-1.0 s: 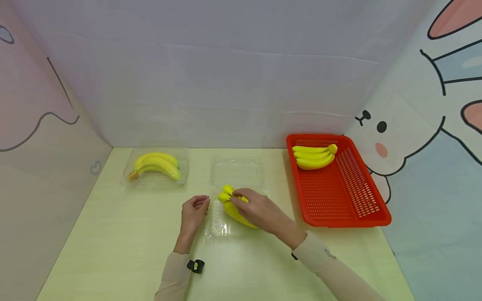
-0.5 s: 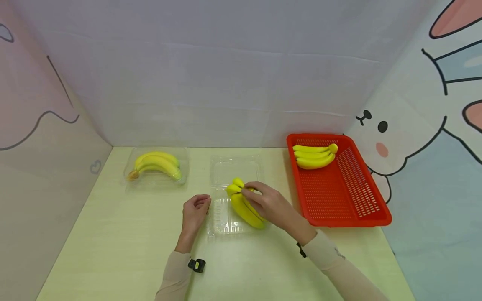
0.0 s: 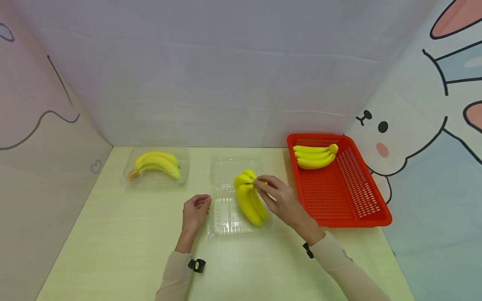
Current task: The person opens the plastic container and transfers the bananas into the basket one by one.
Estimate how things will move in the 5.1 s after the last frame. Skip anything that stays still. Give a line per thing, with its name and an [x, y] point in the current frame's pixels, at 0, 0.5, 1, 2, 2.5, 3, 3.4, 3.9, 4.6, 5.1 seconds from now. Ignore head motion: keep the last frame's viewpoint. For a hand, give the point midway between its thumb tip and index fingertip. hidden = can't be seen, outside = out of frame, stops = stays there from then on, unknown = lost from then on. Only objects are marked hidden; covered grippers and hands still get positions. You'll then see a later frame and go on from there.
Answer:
bunch of yellow bananas: [248, 196] [253, 189] [259, 181] [274, 166] [284, 163] [296, 160] [304, 159] [314, 160] [326, 161] [326, 167]
right hand: [254, 189] [265, 181] [278, 173] [303, 161] [315, 159] [329, 157] [336, 158] [347, 159] [359, 161] [358, 166]

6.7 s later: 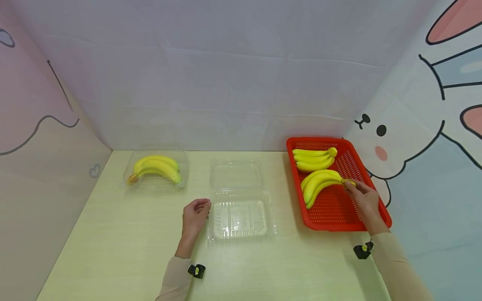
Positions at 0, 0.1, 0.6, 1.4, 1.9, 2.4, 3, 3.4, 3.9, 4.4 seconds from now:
right hand: [345, 180] [346, 180] [346, 184] [343, 191] [339, 194] [339, 193] [340, 189] [339, 187] [336, 186] [335, 186]

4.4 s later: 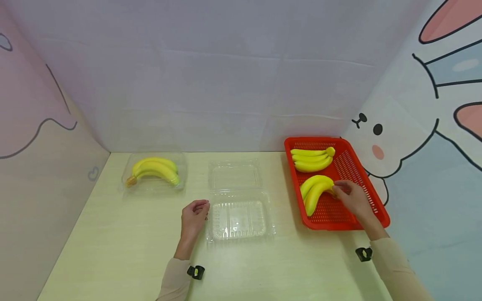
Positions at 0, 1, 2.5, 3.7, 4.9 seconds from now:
clear plastic clamshell container: [237, 201] [238, 200] [238, 200] [240, 199] [245, 194]
left hand: [207, 203] [207, 203] [207, 203] [209, 201] [216, 195]
right hand: [332, 185] [318, 187] [301, 197] stops

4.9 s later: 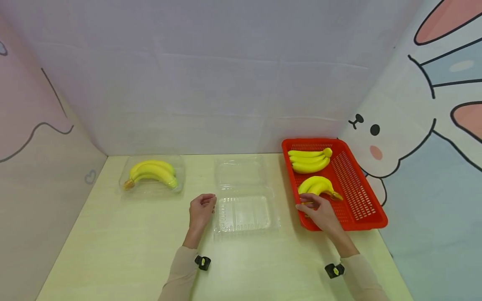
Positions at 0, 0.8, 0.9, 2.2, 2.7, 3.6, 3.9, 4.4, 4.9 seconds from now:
clear plastic clamshell container: [242, 196] [248, 193] stops
left hand: [214, 197] [220, 194] [221, 193] [224, 191] [224, 191] [224, 192] [223, 192] [218, 190] [209, 191]

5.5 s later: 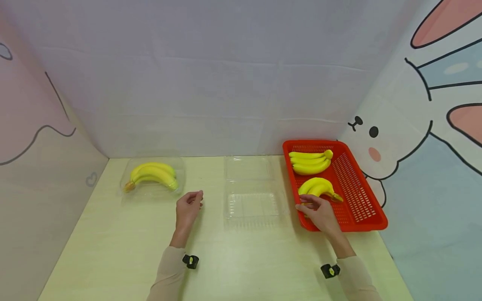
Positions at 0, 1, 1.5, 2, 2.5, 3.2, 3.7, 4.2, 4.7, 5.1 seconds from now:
left hand: [201, 193] [187, 192] [178, 192] [170, 192] [161, 194] [150, 194] [149, 196] [150, 196] [151, 198] [152, 200]

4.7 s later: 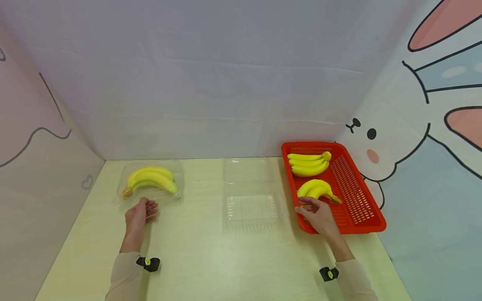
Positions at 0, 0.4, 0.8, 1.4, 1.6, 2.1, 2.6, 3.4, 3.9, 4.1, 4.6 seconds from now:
clear plastic container with bananas: [151, 181] [151, 183] [151, 185] [154, 189] [155, 190] [157, 194] [160, 198] [161, 205] [163, 211] [163, 212] [164, 216]
left hand: [149, 200] [150, 203] [151, 205] [153, 210] [154, 212] [156, 217] [159, 222] [162, 231] [163, 237] [164, 238] [165, 243]

